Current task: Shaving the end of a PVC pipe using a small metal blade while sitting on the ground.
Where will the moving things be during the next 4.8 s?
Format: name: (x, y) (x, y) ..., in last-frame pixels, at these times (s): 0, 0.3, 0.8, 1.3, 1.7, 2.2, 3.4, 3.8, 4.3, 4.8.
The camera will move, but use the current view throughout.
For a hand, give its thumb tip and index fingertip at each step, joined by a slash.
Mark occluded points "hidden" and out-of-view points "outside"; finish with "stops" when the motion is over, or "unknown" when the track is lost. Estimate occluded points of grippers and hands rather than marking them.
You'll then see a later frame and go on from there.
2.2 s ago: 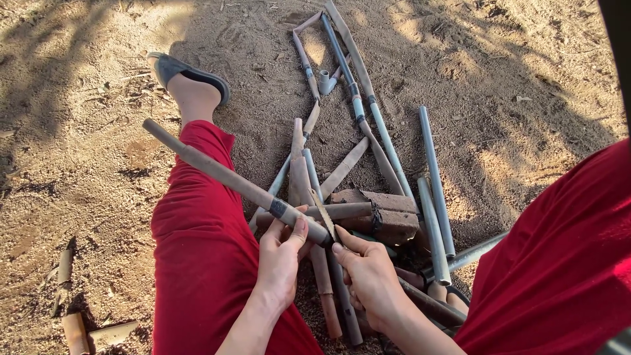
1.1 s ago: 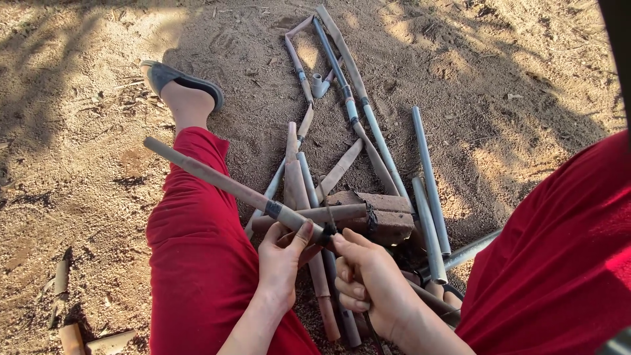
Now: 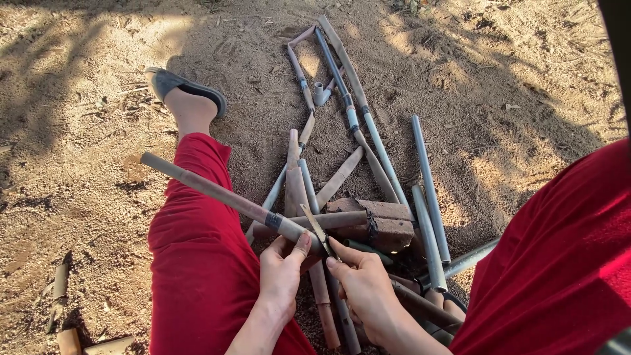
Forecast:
long jointed PVC pipe with black bands: (300, 235) (301, 234) (308, 239) (294, 235) (284, 233) (286, 228) (298, 235) (308, 238) (292, 226) (288, 224)
thin metal blade with dark handle: (329, 250) (331, 248) (347, 244) (334, 241) (329, 230) (318, 251) (330, 246) (347, 243) (335, 239) (328, 248)
left hand: (306, 237)/(312, 238) (308, 237)/(314, 236) (313, 244)/(319, 230) (295, 228)/(301, 227) (282, 226)/(288, 227) (287, 226)/(294, 224) (292, 238)/(302, 230) (306, 243)/(314, 229) (290, 227)/(292, 214) (285, 224)/(290, 220)
right hand: (334, 261)/(327, 242) (334, 256)/(330, 237) (353, 247)/(347, 235) (342, 245)/(327, 229) (338, 240)/(332, 220) (321, 260)/(319, 234) (336, 252)/(328, 237) (350, 248)/(347, 234) (342, 238)/(337, 242) (328, 245)/(337, 225)

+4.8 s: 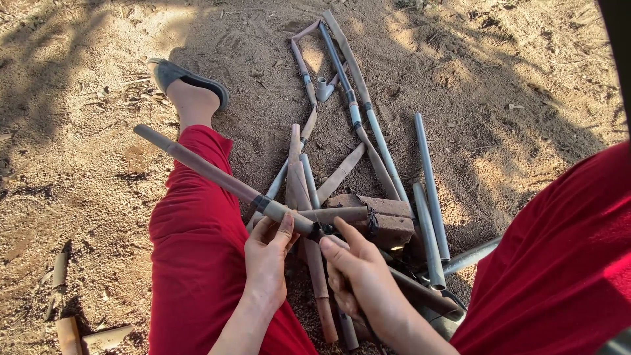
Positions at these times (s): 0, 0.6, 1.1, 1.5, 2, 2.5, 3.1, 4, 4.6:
long jointed PVC pipe with black bands: (291, 219) (290, 226) (294, 229) (309, 236) (301, 238) (292, 234) (289, 224) (294, 234) (302, 235)
thin metal blade with dark handle: (330, 244) (321, 244) (326, 244) (344, 241) (328, 243) (327, 234) (321, 247) (325, 248) (332, 242)
left hand: (288, 219)/(292, 215) (294, 223)/(295, 222) (299, 226)/(301, 219) (314, 237)/(314, 224) (304, 229)/(307, 223) (287, 227)/(291, 225) (287, 221)/(293, 221) (287, 227)/(292, 229) (295, 231)/(301, 228)
right hand: (331, 240)/(340, 221) (324, 253)/(314, 241) (331, 251)/(330, 239) (349, 244)/(347, 237) (335, 250)/(323, 244) (337, 238)/(321, 221) (323, 254)/(333, 233) (326, 255)/(320, 238) (339, 247)/(328, 237)

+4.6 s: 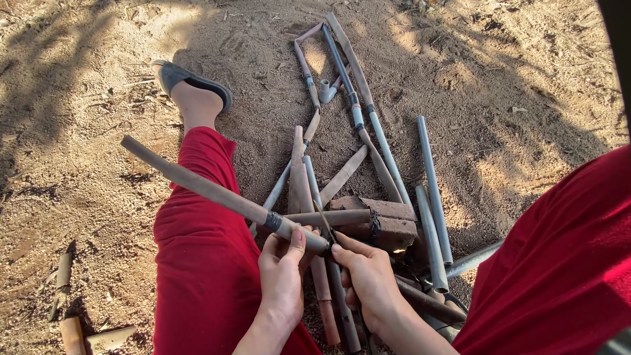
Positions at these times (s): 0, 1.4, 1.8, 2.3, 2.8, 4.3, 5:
long jointed PVC pipe with black bands: (303, 237) (285, 232) (289, 224) (297, 226) (302, 229) (296, 234) (296, 236)
thin metal blade with dark handle: (333, 244) (351, 237) (322, 246) (327, 245) (332, 245) (333, 244) (329, 250)
left hand: (296, 233)/(302, 230) (286, 226)/(287, 227) (292, 225)/(294, 223) (300, 226)/(300, 226) (307, 229)/(307, 225) (300, 230)/(299, 222) (303, 231)/(307, 232)
right hand: (340, 249)/(329, 239) (359, 220)/(332, 224) (328, 251)/(329, 235) (331, 251)/(322, 234) (336, 251)/(330, 233) (333, 244)/(335, 259) (337, 254)/(327, 242)

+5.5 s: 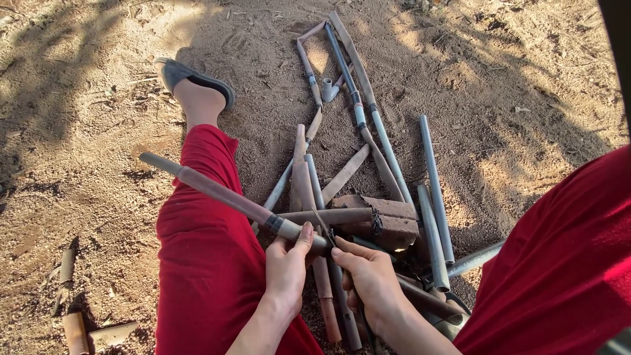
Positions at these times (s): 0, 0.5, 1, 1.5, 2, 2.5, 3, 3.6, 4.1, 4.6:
long jointed PVC pipe with black bands: (301, 236) (305, 238) (295, 227) (288, 231) (290, 220) (303, 219) (299, 225) (307, 229) (299, 228) (283, 235)
thin metal blade with dark handle: (333, 246) (349, 241) (340, 241) (355, 238) (325, 242) (336, 237) (332, 240) (347, 238) (346, 237) (353, 236)
left hand: (306, 229)/(315, 235) (304, 232)/(313, 226) (302, 226)/(309, 224) (295, 229)/(299, 226) (298, 224)/(303, 221) (314, 229)/(313, 227) (309, 228)/(314, 227) (318, 236)/(324, 223) (298, 227)/(302, 215) (285, 227)/(288, 226)
right hand: (340, 252)/(333, 243) (356, 237)/(339, 225) (347, 237)/(327, 231) (362, 219)/(332, 218) (334, 248)/(324, 229) (341, 242)/(331, 224) (341, 245)/(330, 234) (351, 238)/(346, 225) (353, 230)/(332, 220) (356, 223)/(340, 219)

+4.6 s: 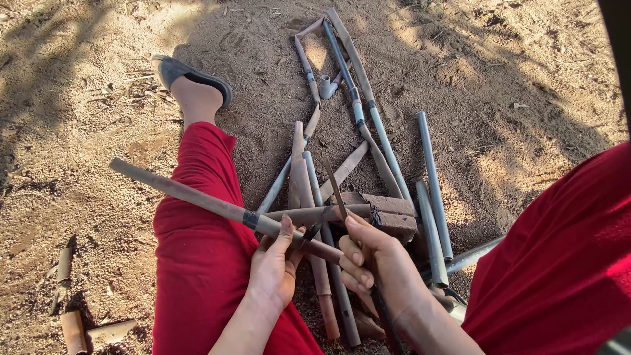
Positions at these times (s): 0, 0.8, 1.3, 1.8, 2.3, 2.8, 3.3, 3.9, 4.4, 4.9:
long jointed PVC pipe with black bands: (281, 232) (285, 223) (295, 225) (300, 227) (295, 231) (294, 223) (296, 220) (299, 221) (295, 224) (297, 234)
thin metal blade with dark handle: (351, 233) (320, 244) (328, 239) (337, 234) (331, 235) (349, 244) (333, 244) (375, 244) (359, 239) (354, 241)
left hand: (283, 224)/(286, 223) (294, 220)/(297, 218) (307, 224)/(309, 222) (311, 229)/(311, 218) (302, 224)/(307, 223) (299, 220)/(303, 213) (302, 222)/(305, 213) (309, 225)/(312, 214) (299, 225)/(301, 210) (315, 229)/(311, 225)
right hand: (354, 220)/(339, 216) (321, 252)/(311, 230) (334, 245)/(325, 225) (343, 238)/(337, 224) (341, 241)/(328, 226) (354, 229)/(344, 234) (333, 245)/(329, 223) (373, 230)/(375, 214) (364, 219)/(360, 238) (359, 217)/(327, 218)

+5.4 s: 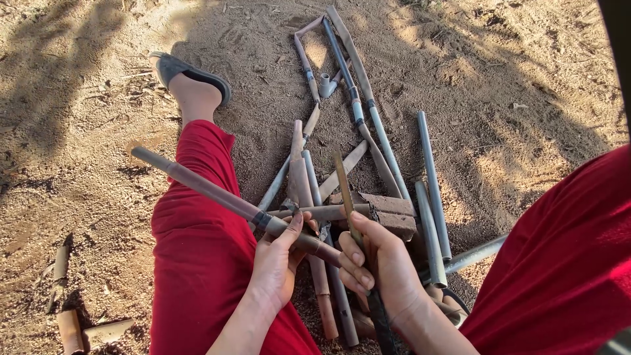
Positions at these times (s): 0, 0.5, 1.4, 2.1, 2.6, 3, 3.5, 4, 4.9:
long jointed PVC pipe with black bands: (289, 234) (284, 236) (293, 235) (269, 221) (258, 215) (261, 217) (272, 219) (280, 215) (274, 239)
thin metal blade with dark handle: (357, 238) (344, 240) (334, 248) (332, 234) (336, 242) (344, 247) (326, 241) (369, 237) (333, 257)
left hand: (296, 217)/(305, 216) (290, 219)/(295, 223) (282, 218)/(295, 214) (268, 219)/(262, 209) (249, 209)/(248, 206) (251, 215)/(251, 202) (261, 215)/(275, 208) (271, 211)/(289, 205) (215, 211)/(254, 213)
right hand: (361, 214)/(338, 213) (355, 217)/(325, 220) (341, 230)/(328, 241) (341, 230)/(326, 212) (344, 232)/(342, 270) (352, 235)/(339, 246) (328, 239)/(312, 253) (338, 261)/(381, 204) (323, 281)/(347, 215)

